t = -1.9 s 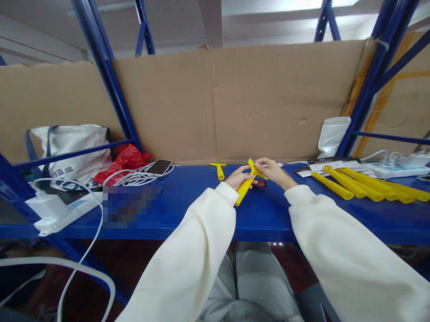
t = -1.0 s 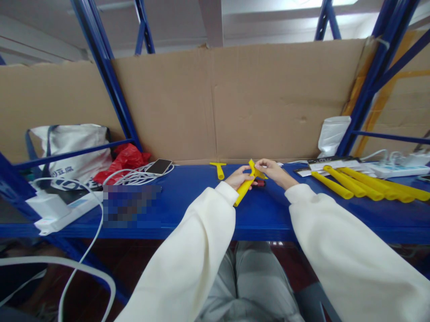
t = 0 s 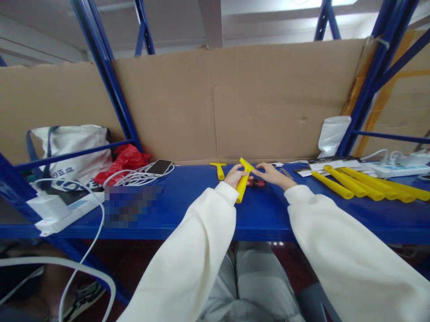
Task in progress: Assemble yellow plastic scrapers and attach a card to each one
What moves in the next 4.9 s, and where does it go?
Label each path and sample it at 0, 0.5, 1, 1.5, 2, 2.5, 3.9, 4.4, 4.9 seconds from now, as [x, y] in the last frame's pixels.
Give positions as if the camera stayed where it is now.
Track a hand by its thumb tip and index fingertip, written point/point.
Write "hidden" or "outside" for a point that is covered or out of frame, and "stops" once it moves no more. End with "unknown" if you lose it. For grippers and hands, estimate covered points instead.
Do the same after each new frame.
red and black screwdriver: [254, 182] [250, 181] [260, 166] [266, 158] [265, 158] [265, 158] [262, 157] [264, 159] [262, 156]
left hand: [248, 173]/[245, 163] [240, 171]/[235, 163] [240, 173]/[235, 167] [239, 175]/[236, 168] [243, 175]/[240, 168] [243, 174]/[238, 167] [239, 173]/[234, 165] stops
right hand: [249, 170]/[254, 169] [253, 184]/[259, 183] [264, 151]/[269, 159] [279, 141]/[279, 149] [280, 141]/[281, 152] [277, 143]/[281, 152] [281, 141]/[279, 152] [278, 144]/[284, 154] [279, 142]/[283, 152]

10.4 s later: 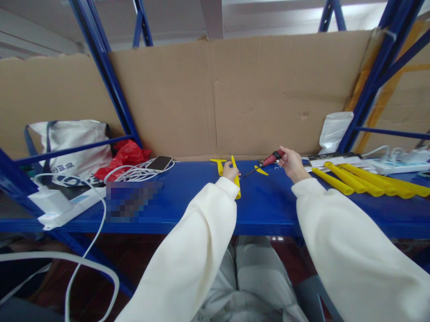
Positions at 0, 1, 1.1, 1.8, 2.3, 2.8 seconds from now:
red and black screwdriver: [266, 163] [256, 175] stops
black and white card: [272, 163] [272, 163] [272, 163] [264, 160] [246, 158] [244, 158]
left hand: [239, 171]/[233, 162] [240, 172]/[242, 166] [240, 172]/[242, 166] [239, 172]/[242, 166] [241, 161]/[242, 165] [235, 166]/[239, 163]
right hand: [277, 145]/[287, 152] [273, 168]/[271, 169] [272, 166]/[270, 166] [264, 161]/[261, 162] [253, 158]/[247, 156] [253, 157]/[252, 150]

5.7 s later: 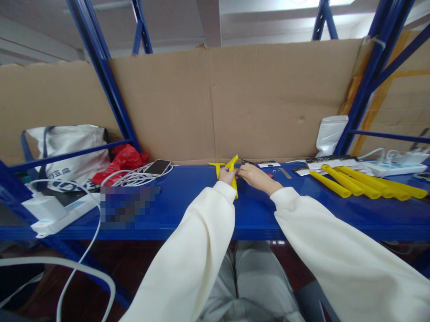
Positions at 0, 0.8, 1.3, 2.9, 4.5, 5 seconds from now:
yellow plastic scraper: [233, 178] [231, 179] [229, 179] [255, 184] [257, 187] [289, 172]
black and white card: [249, 165] [244, 167] [244, 160] [242, 163] [236, 165] [282, 145]
left hand: [237, 169]/[233, 165] [235, 171]/[235, 168] [226, 164]/[228, 165] [233, 158]/[236, 160] [236, 164]/[225, 159] [234, 165]/[225, 161]
right hand: [240, 174]/[236, 177] [252, 166]/[253, 164] [251, 162]/[257, 161] [248, 160]/[256, 163] [245, 180]/[235, 176] [280, 162]/[276, 154]

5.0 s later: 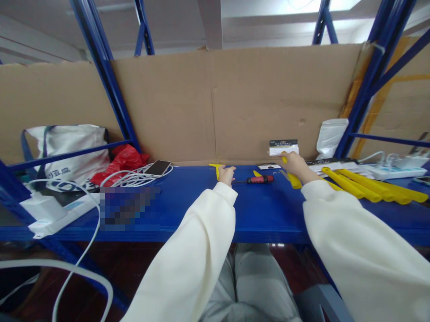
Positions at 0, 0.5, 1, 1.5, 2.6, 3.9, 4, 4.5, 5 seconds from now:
yellow plastic scraper: [292, 174] [321, 181] [326, 183] [331, 186] stops
yellow plastic scraper: [218, 171] [218, 171] [218, 171] [219, 170] [256, 164] [244, 171] stops
black and white card: [284, 148] [315, 164] [307, 169] [310, 169] stops
left hand: [236, 167]/[227, 162] [236, 170]/[228, 164] [235, 175]/[234, 169] [230, 179]/[228, 176] [246, 175]/[251, 171] [240, 177]/[244, 172] [241, 177]/[244, 173] stops
right hand: [282, 164]/[278, 157] [319, 171]/[312, 171] [308, 170]/[306, 170] [264, 171]/[260, 168] [273, 161]/[271, 158] [255, 167]/[250, 169] [255, 166]/[250, 169] [281, 173]/[291, 174] [283, 175]/[289, 174]

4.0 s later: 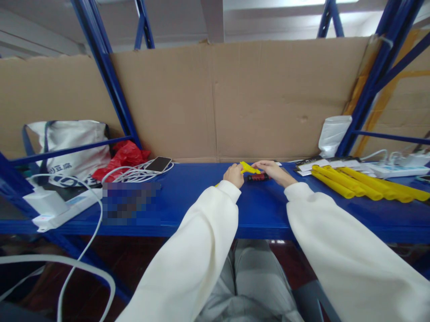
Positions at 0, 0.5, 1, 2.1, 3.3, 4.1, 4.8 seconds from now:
metal scraper blade: hidden [286, 173] [285, 172] [254, 166] [253, 165] [255, 170] [255, 169]
right hand: [256, 163]/[250, 166] [281, 170]/[291, 171] [283, 172]/[290, 172] [255, 169]/[264, 172] [250, 170]/[260, 172] [267, 166]/[267, 169] [261, 172]/[260, 173]

